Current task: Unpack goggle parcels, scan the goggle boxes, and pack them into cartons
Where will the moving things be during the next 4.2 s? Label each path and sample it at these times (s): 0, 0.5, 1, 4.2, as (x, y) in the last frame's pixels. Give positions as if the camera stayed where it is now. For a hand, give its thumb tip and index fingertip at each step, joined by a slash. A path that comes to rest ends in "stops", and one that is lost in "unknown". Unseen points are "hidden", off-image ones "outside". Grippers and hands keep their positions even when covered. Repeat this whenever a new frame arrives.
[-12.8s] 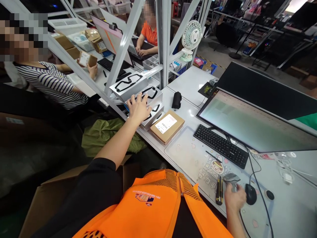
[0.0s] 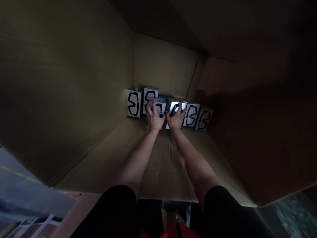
white goggle box: (177, 112) (222, 113) (233, 103) (216, 114)
white goggle box: (169, 116) (178, 111) (178, 111) (182, 116)
white goggle box: (157, 114) (151, 114) (148, 113) (148, 113)
white goggle box with blue side: (161, 100) (164, 109) stops
white goggle box: (204, 120) (204, 120) (205, 115) (206, 113)
left hand: (165, 114)/(153, 100) (165, 111)/(157, 98) (208, 116)/(211, 108) (155, 104)/(150, 106)
right hand: (167, 112)/(180, 103) (209, 110)/(228, 99) (221, 100)/(251, 87) (178, 106)/(180, 102)

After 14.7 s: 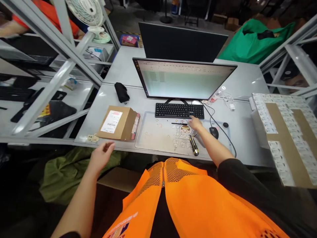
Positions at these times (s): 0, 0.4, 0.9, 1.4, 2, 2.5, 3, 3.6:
gray barcode scanner: hidden (200, 138) (199, 135) (198, 132) (175, 142) (199, 131) (200, 136) (200, 136)
brown parcel with white label: (116, 123) (118, 121) (125, 122) (170, 139) (168, 140) (170, 140) (161, 141) (159, 135)
left hand: (117, 145)/(114, 145) (123, 126)/(104, 119) (130, 132)/(110, 118) (171, 155)/(166, 136) (162, 152)/(153, 139) (165, 159)/(160, 138) (154, 144)/(151, 137) (158, 146)/(146, 134)

